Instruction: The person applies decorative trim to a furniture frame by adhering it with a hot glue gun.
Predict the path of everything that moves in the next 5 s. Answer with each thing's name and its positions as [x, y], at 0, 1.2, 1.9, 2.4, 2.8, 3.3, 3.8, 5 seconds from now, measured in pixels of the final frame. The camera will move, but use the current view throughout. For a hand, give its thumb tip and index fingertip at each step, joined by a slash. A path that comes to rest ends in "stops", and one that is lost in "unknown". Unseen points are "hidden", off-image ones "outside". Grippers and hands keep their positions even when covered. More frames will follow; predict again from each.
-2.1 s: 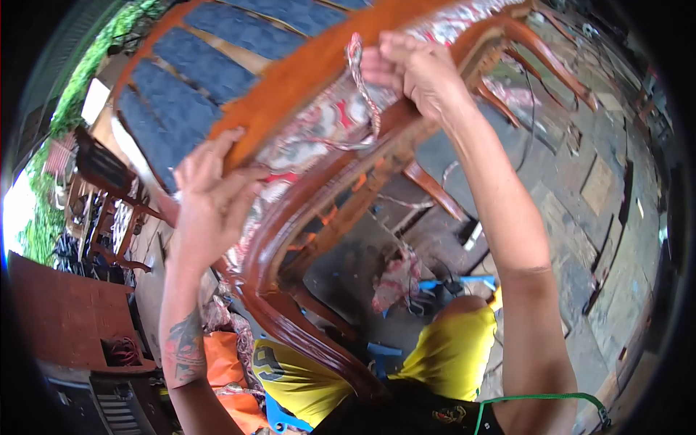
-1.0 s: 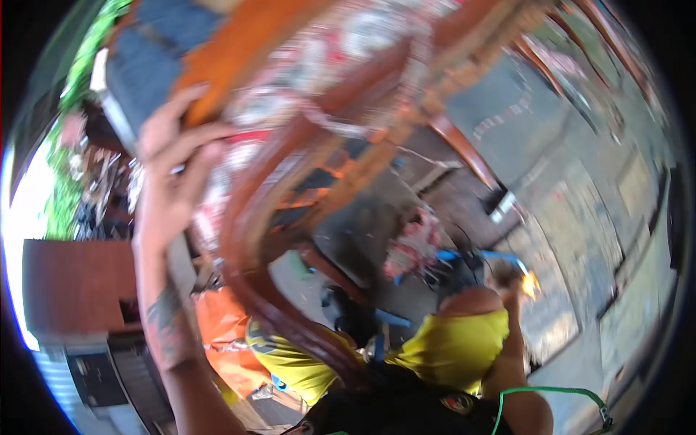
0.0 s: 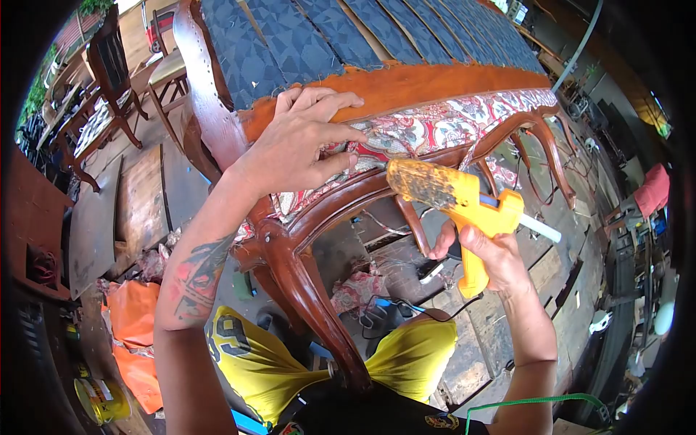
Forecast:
yellow hot glue gun: [462, 203] [438, 200] [438, 198] [439, 197] [439, 198] [441, 197] [441, 197] [447, 195]
right hand: [462, 229]/[442, 210] [427, 220]/[418, 207] [428, 219]/[419, 204] [431, 221]/[420, 208] [431, 221]/[420, 208] [431, 221]/[423, 211] [433, 220]/[423, 209] [442, 216]/[436, 219]

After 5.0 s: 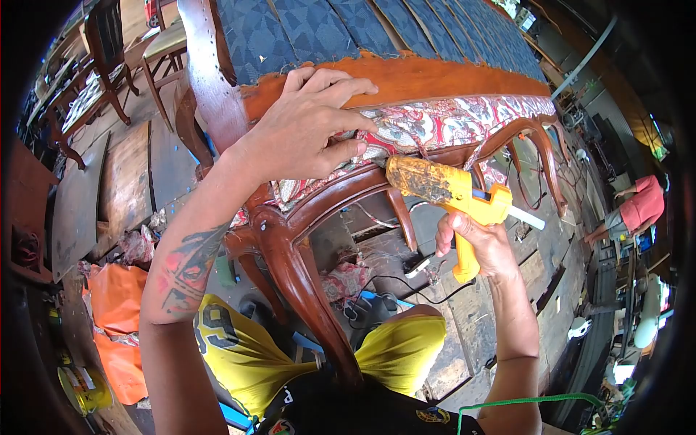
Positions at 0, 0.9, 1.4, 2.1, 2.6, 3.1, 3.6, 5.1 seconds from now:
yellow hot glue gun: [455, 194] [459, 192] [462, 193] [465, 191] [472, 158] [482, 294] [459, 324] [459, 324]
red and white fabric trim cord: [422, 148] [422, 148] [422, 148] [422, 148] [422, 148] [422, 148] [422, 148] [491, 151]
right hand: [450, 215]/[441, 218] [457, 213]/[448, 218] [459, 214]/[446, 209] [460, 208]/[451, 201] [440, 196]/[451, 184] [469, 294]/[478, 295] [495, 229]/[497, 221] [402, 148]/[389, 143]

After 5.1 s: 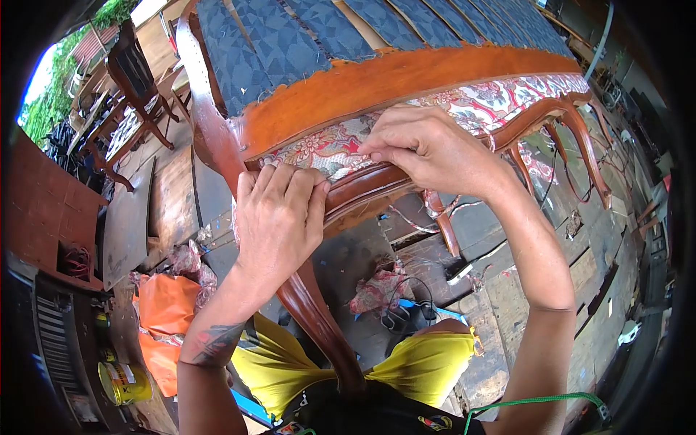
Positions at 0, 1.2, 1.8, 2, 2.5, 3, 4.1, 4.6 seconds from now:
left hand: [318, 186]/[313, 185] [317, 187]/[312, 187] [320, 186]/[327, 174] [319, 188]/[332, 174] [319, 187]/[330, 175] [320, 188]/[333, 174] [344, 198]/[359, 163] [345, 202]/[357, 164]
right hand: [378, 153]/[365, 150] [392, 161]/[375, 157] [392, 165]/[375, 159] [396, 164]/[377, 158] [403, 167]/[376, 158] [400, 175]/[379, 158] [399, 189]/[382, 159] [399, 189]/[375, 152]

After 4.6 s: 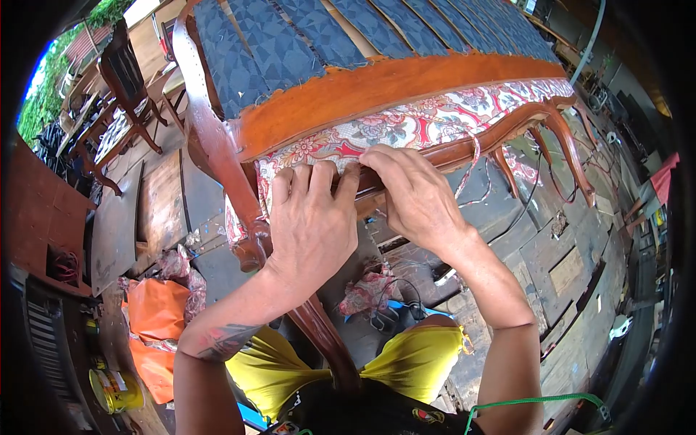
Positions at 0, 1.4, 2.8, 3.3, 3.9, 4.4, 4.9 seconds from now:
red and white fabric trim cord: [475, 145] [452, 148] [438, 146] [442, 146] [439, 148] [438, 149] [448, 149]
left hand: [338, 201]/[350, 166] [276, 211]/[288, 190] [274, 207]/[301, 191] [259, 210]/[283, 204] [188, 198]/[194, 180] [186, 194]/[192, 178] [191, 197]/[197, 183]
right hand: [389, 189]/[367, 154] [376, 202]/[345, 163] [377, 211]/[346, 168] [375, 207]/[349, 167] stops

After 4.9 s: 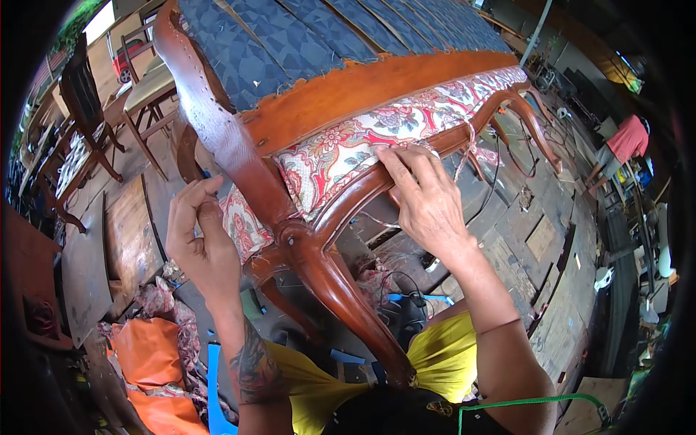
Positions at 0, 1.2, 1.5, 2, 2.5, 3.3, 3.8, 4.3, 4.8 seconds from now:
red and white fabric trim cord: [470, 130] [442, 158] [446, 160] [445, 161] [442, 159] [464, 135] [460, 135] [467, 133] [471, 132]
left hand: [205, 202]/[213, 183] [336, 231]/[345, 203] [350, 218]/[354, 190] [351, 212]/[351, 187] [306, 198]/[297, 193] [131, 219]/[137, 206] [155, 211]/[160, 197] [249, 175]/[266, 163] [250, 177]/[273, 167]

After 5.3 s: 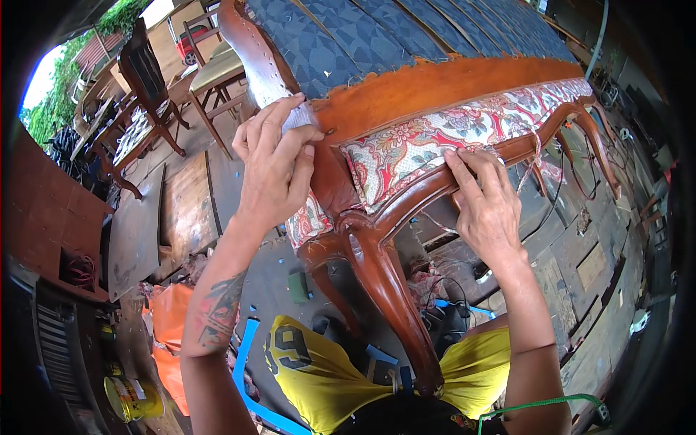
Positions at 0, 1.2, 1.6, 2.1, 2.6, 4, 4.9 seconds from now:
red and white fabric trim cord: [535, 141] [527, 139] [522, 134] [517, 135] [522, 136] stops
left hand: [302, 150]/[314, 138] [311, 154]/[324, 155] [408, 151]/[423, 176] [402, 82]/[402, 126] [477, 172]/[448, 192] [301, 180]/[302, 176] [296, 186]/[298, 182]

